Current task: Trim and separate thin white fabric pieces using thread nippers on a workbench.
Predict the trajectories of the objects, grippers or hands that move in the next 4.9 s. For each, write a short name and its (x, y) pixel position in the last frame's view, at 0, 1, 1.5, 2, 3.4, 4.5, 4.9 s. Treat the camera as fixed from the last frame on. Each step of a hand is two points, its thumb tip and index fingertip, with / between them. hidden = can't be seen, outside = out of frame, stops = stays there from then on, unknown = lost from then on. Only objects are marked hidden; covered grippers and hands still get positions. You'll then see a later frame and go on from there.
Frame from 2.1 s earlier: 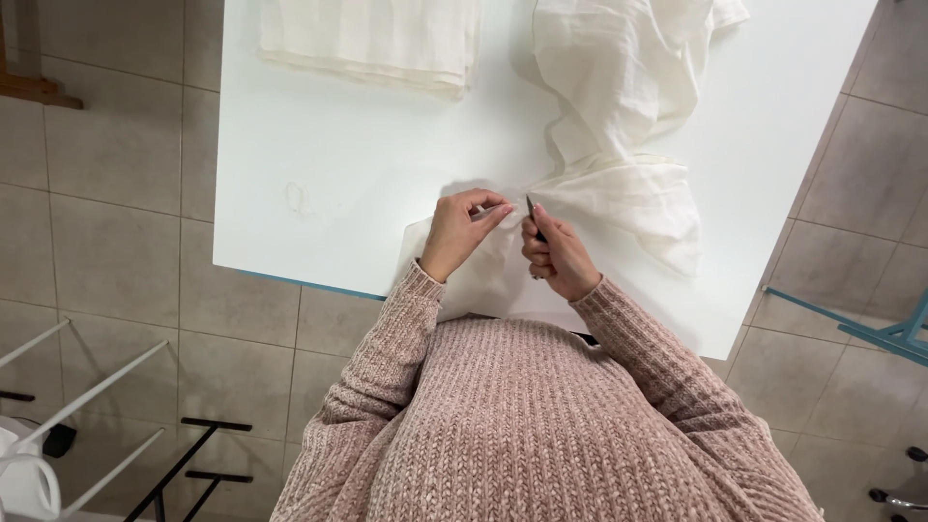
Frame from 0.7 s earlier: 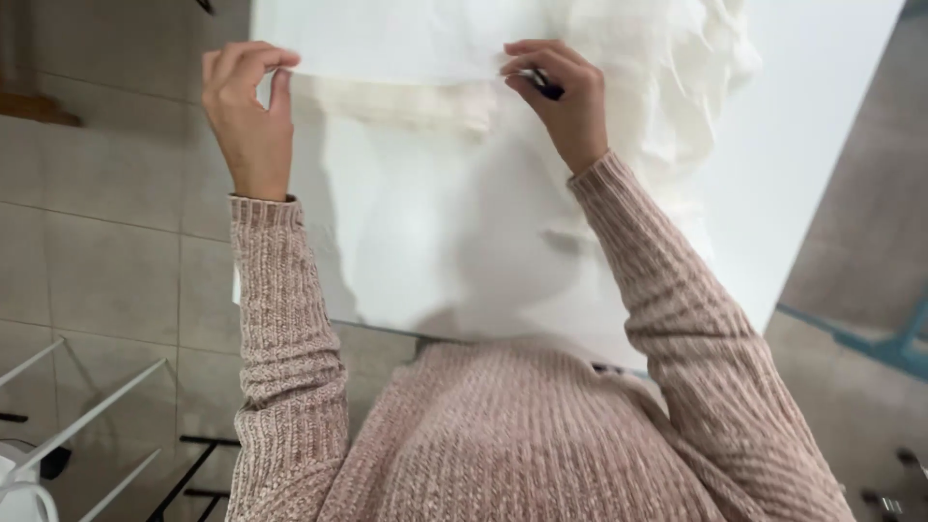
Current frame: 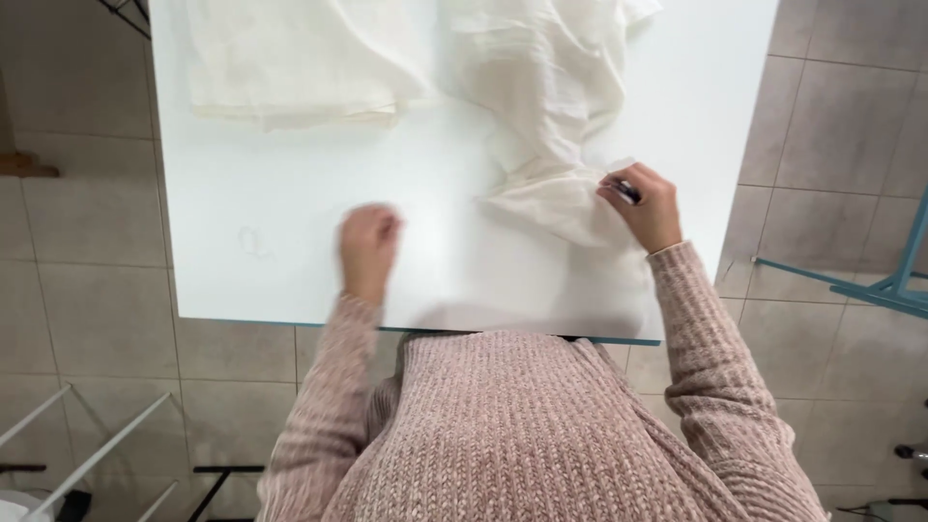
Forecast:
black thread nippers: (624, 188) (633, 158) (556, 230) (532, 220) (537, 224) (516, 234) outside
thin white fabric piece: (566, 206) (509, 257) (499, 279) (488, 277) (486, 281) (458, 282) (349, 114)
left hand: (402, 223)/(400, 218) (585, 200)/(564, 172) (519, 232)/(510, 212) (512, 228)/(507, 222) (512, 233)/(503, 231) (481, 250)/(468, 216) (241, 73)/(236, 64)
right hand: (598, 191)/(605, 182) (614, 154)/(615, 156) (547, 213)/(549, 235) (525, 209)/(534, 233) (526, 209)/(539, 233) (485, 245)/(489, 237) outside

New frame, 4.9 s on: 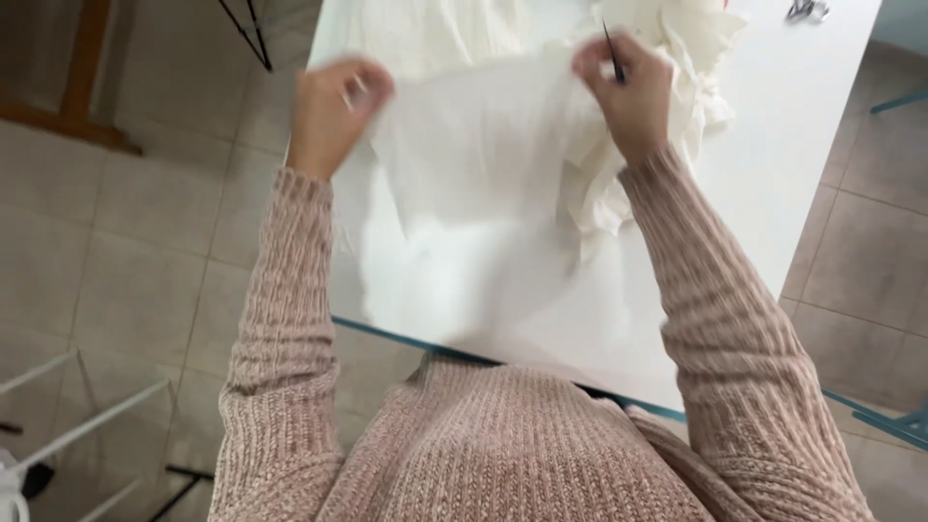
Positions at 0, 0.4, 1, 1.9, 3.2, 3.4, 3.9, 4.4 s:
black thread nippers: (615, 61) (634, 71) (546, 169) (629, 11) (694, 323) (675, 282) (653, 258) (617, 226)
thin white fabric piece: (478, 145) (481, 20) (465, 81) hidden (456, 128) stops
thin white fabric piece: hidden hidden hidden hidden (627, 214) (627, 214) (664, 211) (554, 370)
left hand: (393, 92)/(394, 84) (399, 77)/(409, 69) (468, 182)/(480, 138) unknown
right hand: (576, 70)/(582, 57) (602, 54)/(611, 51) (545, 159)/(539, 139) (575, 14)/(573, 9) (688, 304)/(679, 290) (663, 258)/(657, 248) (634, 245)/(636, 242) (594, 237)/(592, 192)

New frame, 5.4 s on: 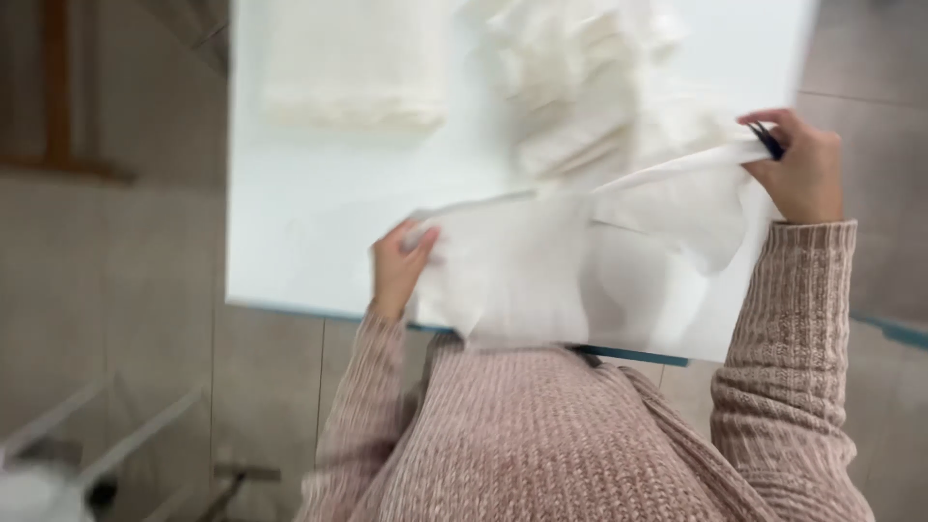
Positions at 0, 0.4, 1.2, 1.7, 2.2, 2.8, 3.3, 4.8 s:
black thread nippers: (767, 141) (770, 175) (580, 237) (561, 225) (564, 227) (565, 112) outside (804, 204)
thin white fabric piece: (508, 268) (505, 256) (500, 279) (492, 276) (502, 275) (471, 192) hidden (399, 62)
thin white fabric piece: (679, 203) (663, 193) (663, 193) (663, 193) (663, 193) hidden hidden (651, 224)
left hand: (438, 234)/(432, 224) (448, 191)/(446, 171) (567, 209)/(555, 204) (552, 213)/(549, 207) (557, 211)/(557, 202) (391, 175)/(398, 164) unknown
right hand: (740, 156)/(746, 111) (730, 184)/(772, 149) (589, 220)/(565, 236) (570, 207)/(553, 221) (560, 211)/(558, 211) (521, 111)/(529, 112) outside (774, 201)/(778, 175)

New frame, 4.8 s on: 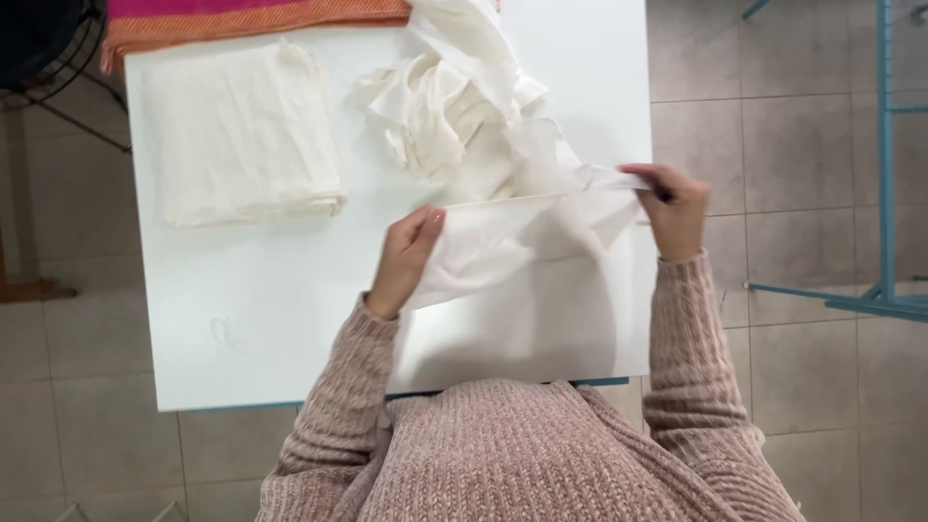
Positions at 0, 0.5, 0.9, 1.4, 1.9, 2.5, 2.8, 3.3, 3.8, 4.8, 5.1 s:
black thread nippers: (657, 188) (674, 237) (547, 253) (471, 290) (463, 278) (462, 280) (460, 290) (467, 274) (435, 135) (464, 163) (596, 212)
thin white fabric piece: (515, 244) (460, 317) (394, 322) (401, 323) (398, 326) (396, 329) (396, 328) (402, 327) (366, 252) (268, 149) (268, 149)
thin white fabric piece: hidden (524, 210) (443, 218) (432, 213) stops
left hand: (442, 217)/(445, 240) (363, 312)/(361, 339) (433, 276)/(425, 251) (440, 279)/(443, 278) (432, 280)/(438, 277) (430, 282)/(437, 278) (432, 283)/(436, 281) (428, 287)/(431, 278) (293, 242)/(296, 231) (290, 197)/(292, 168) (491, 261)/(455, 213)
right hand: (634, 191)/(626, 169) (652, 209)/(645, 211) (519, 271)/(533, 240) (469, 273)/(458, 295) (464, 264)/(463, 288) (463, 266)/(463, 291) (461, 276)/(461, 301) (453, 278)/(456, 281) (400, 149)/(404, 143) (448, 156)/(425, 147) (592, 198)/(573, 191)

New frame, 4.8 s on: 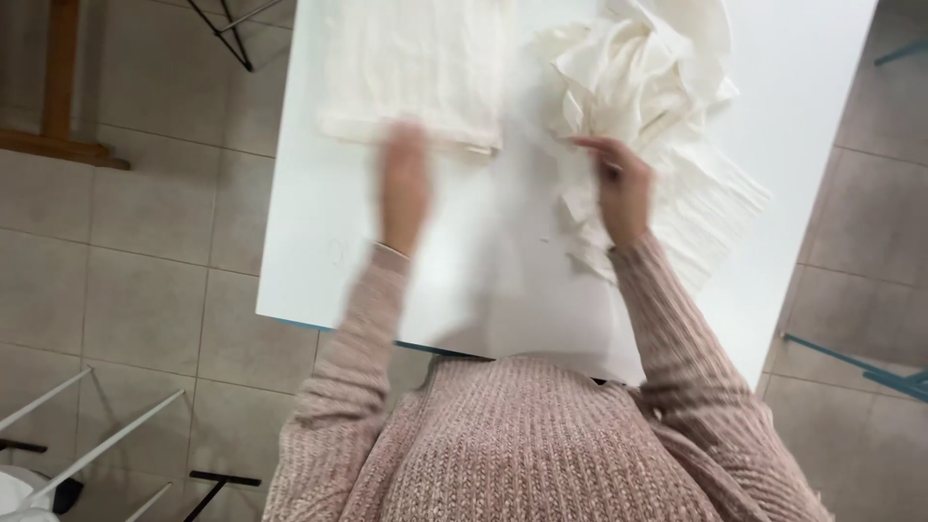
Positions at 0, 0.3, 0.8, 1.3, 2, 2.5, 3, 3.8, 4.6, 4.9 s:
black thread nippers: (609, 170) (722, 256) (709, 310) (681, 368) (565, 290) (557, 281) (584, 271) (663, 54) (796, 215) (878, 211)
thin white fabric piece: (682, 215) (682, 215) (729, 255) (714, 292) (562, 372) (560, 366) (564, 366) (507, 49) (556, 222) (556, 222)
thin white fabric piece: hidden hidden hidden hidden hidden hidden hidden hidden (722, 155) (767, 211)
left hand: (423, 156)/(433, 127) (587, 272)/(570, 214) (532, 242)/(504, 203) (665, 171)/(657, 167) (536, 275)/(538, 268) (538, 277)/(543, 272) (552, 287)/(547, 268) (361, 62)/(374, 51) (620, 260)/(642, 232) (754, 247)/(772, 197)
right hand: (592, 157)/(575, 142) (721, 241)/(706, 228) (677, 304)/(708, 295) (655, 352)/(661, 353) (564, 274)/(556, 294) (557, 271)/(560, 297) (553, 282)/(555, 275) (610, 32)/(613, 34) (758, 200)/(779, 192) (835, 199)/(842, 198)

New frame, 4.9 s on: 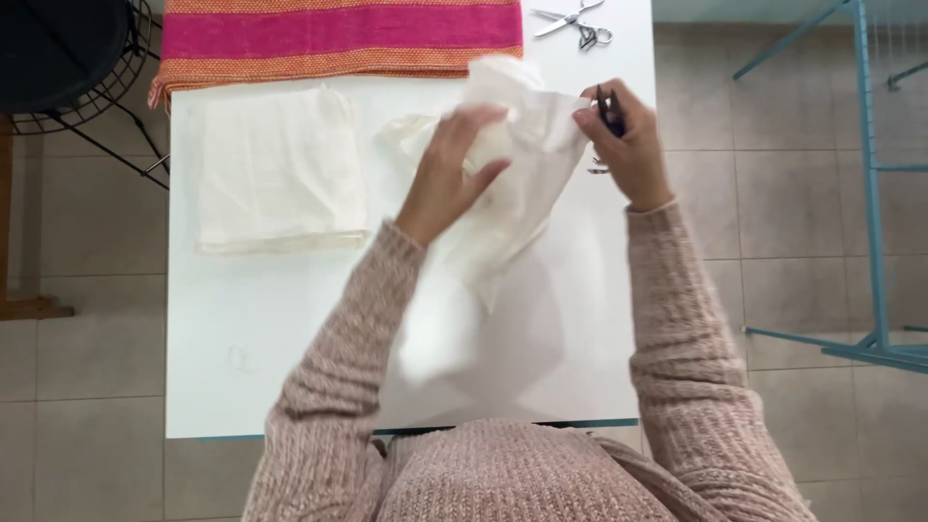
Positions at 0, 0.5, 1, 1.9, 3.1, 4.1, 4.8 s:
black thread nippers: (609, 112) outside outside (822, 220) (596, 229) (429, 333) (424, 338)
thin white fabric piece: (534, 138) (770, 163) (879, 141) (715, 263) (569, 260) (562, 251) (562, 251)
thin white fabric piece: hidden hidden (613, 166) (497, 256) (438, 252) (446, 230) (446, 230)
left hand: (516, 166)/(507, 118) (630, 172)/(647, 124) (596, 152)/(606, 136) (433, 241)/(436, 230) (375, 336)/(371, 315) (415, 319)/(408, 321) (400, 323)/(397, 325)
right hand: (575, 112)/(581, 110) outside outside (785, 218)/(768, 223) (585, 233)/(575, 214) (423, 316)/(422, 338) (419, 324)/(420, 345)

